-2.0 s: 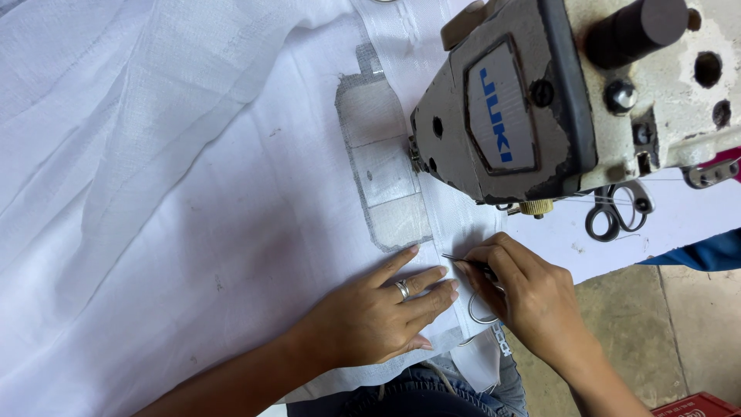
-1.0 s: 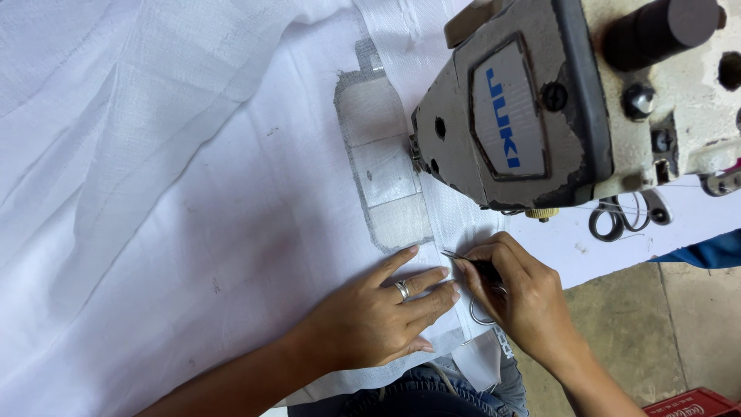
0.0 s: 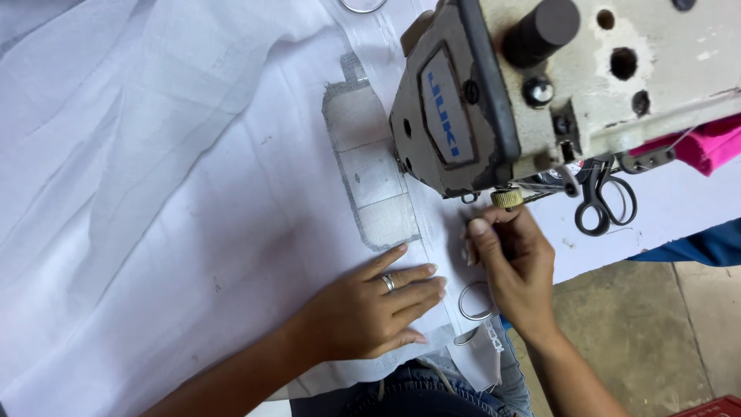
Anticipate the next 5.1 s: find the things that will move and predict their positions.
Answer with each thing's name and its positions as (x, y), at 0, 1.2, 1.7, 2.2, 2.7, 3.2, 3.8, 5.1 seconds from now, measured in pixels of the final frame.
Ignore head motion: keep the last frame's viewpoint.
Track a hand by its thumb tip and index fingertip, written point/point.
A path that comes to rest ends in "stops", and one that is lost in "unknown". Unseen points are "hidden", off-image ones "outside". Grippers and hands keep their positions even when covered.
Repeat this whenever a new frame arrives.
blue-handled thread snips: (475, 226) (468, 228) (491, 236) (448, 260) (442, 258) (454, 250) (476, 251) (457, 292)
sheer white curtain with metal eyelets: (232, 180) (230, 178) (209, 198) (198, 223) (200, 229) (200, 231) (206, 219) (231, 199)
left hand: (424, 336)/(441, 297) (414, 299)/(420, 308) (152, 359)/(56, 364) (137, 276)/(108, 262) (385, 247)/(397, 243) (379, 260)/(412, 238) (388, 273)/(414, 248) (431, 341)/(438, 311)
right hand: (471, 228)/(471, 227) (472, 225)/(470, 229) (472, 236)/(486, 228) (408, 274)/(446, 252) (424, 262)/(446, 268) (436, 253)/(447, 265) (466, 245)/(465, 264) (446, 292)/(472, 300)

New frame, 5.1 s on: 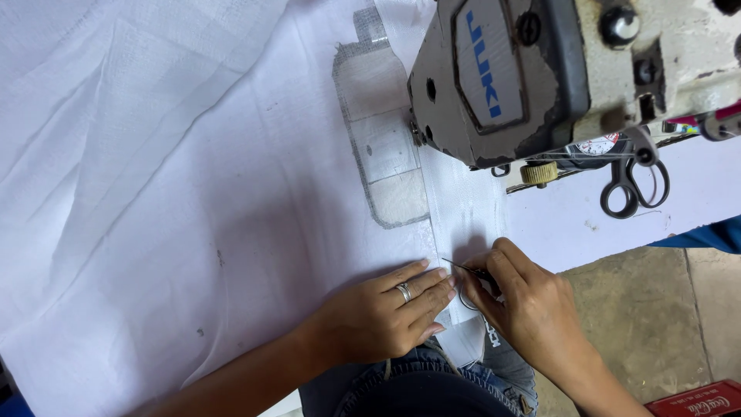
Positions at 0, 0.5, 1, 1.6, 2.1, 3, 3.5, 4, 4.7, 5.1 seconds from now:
blue-handled thread snips: (475, 272) (467, 270) (474, 267) (463, 262) (554, 305) outside outside outside (440, 224) (411, 212)
sheer white curtain with metal eyelets: (237, 168) (240, 166) (240, 166) (240, 166) (223, 170) (208, 211) (199, 169) (206, 183) (169, 128) (170, 136)
left hand: (446, 322)/(454, 292) (444, 320)/(453, 293) (443, 313)/(456, 295) (444, 311)/(456, 298) (439, 283)/(457, 240) outside/(423, 368) unknown
right hand: (463, 272)/(491, 282) (457, 269)/(478, 278) (460, 268)/(475, 267) (451, 255)/(466, 263) (524, 287)/(538, 294) outside/(452, 411) outside outside (417, 228)/(419, 214) (402, 221)/(408, 210)

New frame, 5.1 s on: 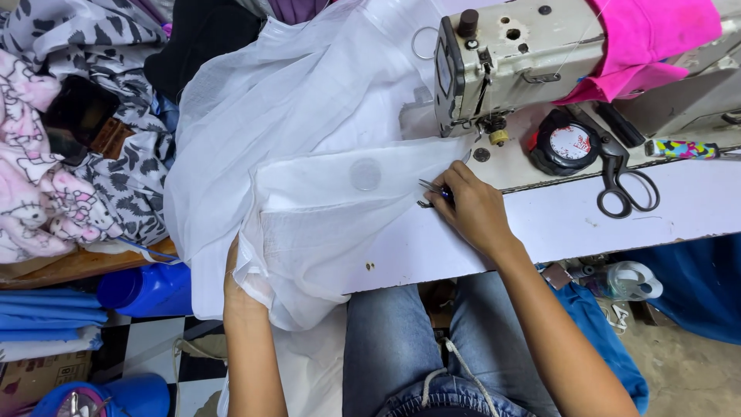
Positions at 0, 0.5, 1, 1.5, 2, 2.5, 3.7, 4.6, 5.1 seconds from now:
blue-handled thread snips: (439, 191) (442, 194) (445, 211) (440, 230) (452, 237) (465, 269) hidden (587, 415) (620, 279)
sheer white curtain with metal eyelets: (303, 162) (302, 164) (304, 166) (302, 164) (297, 161) (298, 161) (318, 188) (320, 175) (316, 166)
left hand: (214, 241)/(214, 236) (237, 304)/(237, 295) (233, 370)/(231, 356) (217, 392)/(217, 368) (249, 259)/(248, 240) (263, 250)/(257, 249) (258, 260)/(232, 238) (508, 206)/(514, 169) (531, 234)/(520, 178)
right hand: (433, 196)/(437, 190) (430, 193)/(434, 185) (438, 214)/(440, 207) (425, 225)/(429, 223) (451, 237)/(442, 230) (452, 260)/(456, 273) (587, 381)/(588, 389) (558, 388)/(561, 394) (604, 271)/(608, 267)

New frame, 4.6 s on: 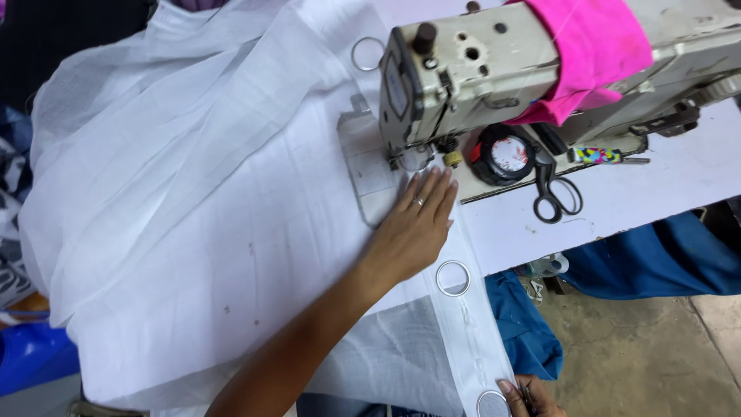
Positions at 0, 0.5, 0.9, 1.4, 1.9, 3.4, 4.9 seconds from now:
blue-handled thread snips: (527, 397) (549, 275) (471, 194) (483, 210) (483, 210) (483, 210) (493, 215)
sheer white curtain with metal eyelets: (243, 197) (237, 191) (238, 194) (246, 199) (234, 199) (250, 215) (263, 214)
left hand: (452, 221)/(456, 183) (476, 247)/(461, 192) (479, 277)/(462, 226) (378, 129)/(375, 106) (370, 131)/(381, 132) (379, 120)/(375, 130) (371, 256)/(384, 238)
right hand: (504, 381)/(506, 385) (541, 275)/(542, 269) (464, 197)/(472, 178) (400, 210)/(421, 173) (392, 223)/(404, 171) (406, 284)/(412, 234) (488, 219)/(496, 215)

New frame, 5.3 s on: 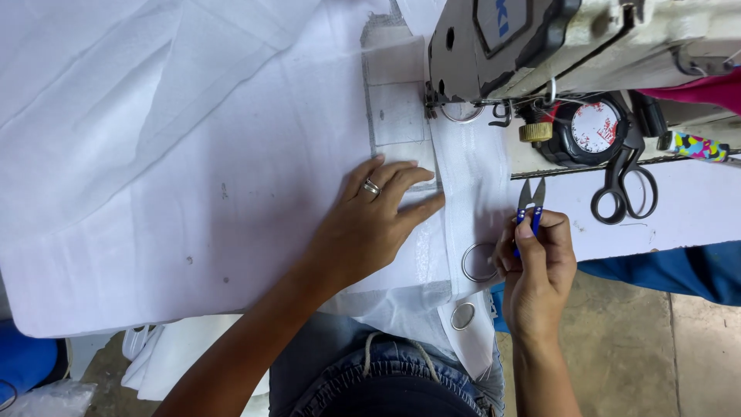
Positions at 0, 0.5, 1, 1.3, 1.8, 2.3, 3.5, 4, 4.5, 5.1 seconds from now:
blue-handled thread snips: (529, 215) (500, 231) (474, 235) (474, 237) (471, 237) (475, 234) (473, 225) (472, 230) (470, 225) (472, 232)
left hand: (416, 211)/(437, 198) (451, 257)/(456, 235) (441, 260)/(448, 240) (440, 262)/(451, 237) (434, 262)/(448, 241) stops
right hand: (523, 225)/(519, 223) (487, 230)/(488, 222) (461, 230)/(474, 225) (461, 233)/(474, 226) (458, 231)/(469, 226) (452, 226)/(465, 222) (461, 219)/(474, 220) (463, 230)/(465, 215) (457, 222)/(464, 215) (461, 231)/(465, 219)

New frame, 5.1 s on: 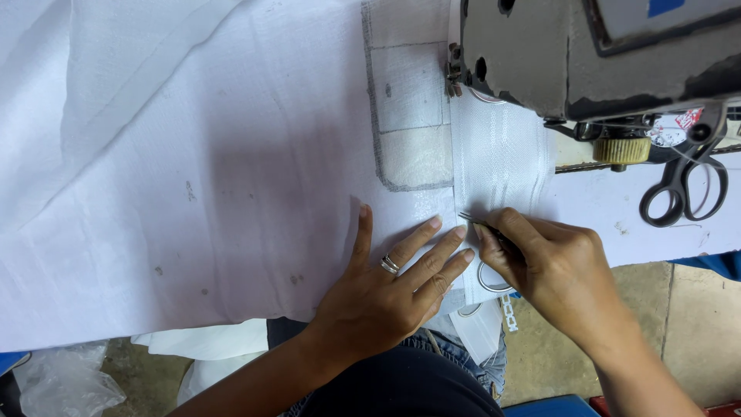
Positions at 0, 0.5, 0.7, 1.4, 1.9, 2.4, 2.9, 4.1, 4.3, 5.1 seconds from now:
blue-handled thread snips: (491, 232) (509, 227) (494, 230) (490, 228) (494, 229) (491, 217) (494, 227) (509, 212) (501, 228) (488, 243)
left hand: (445, 278)/(470, 252) (444, 279)/(468, 256) (445, 280)/(468, 254) (448, 274)/(467, 254) (443, 276)/(467, 255) (446, 276)/(468, 255) (442, 279)/(467, 258) (449, 297)/(463, 271) (445, 291)/(466, 266) (443, 280)/(464, 255)
right hand: (480, 237)/(485, 223) (489, 225)/(498, 221) (478, 234)/(488, 227) (472, 231)/(481, 221) (479, 232)/(486, 225) (476, 217)/(486, 216) (470, 229)/(477, 218) (485, 223)/(494, 210) (492, 244)/(510, 228) (479, 252)/(502, 244)

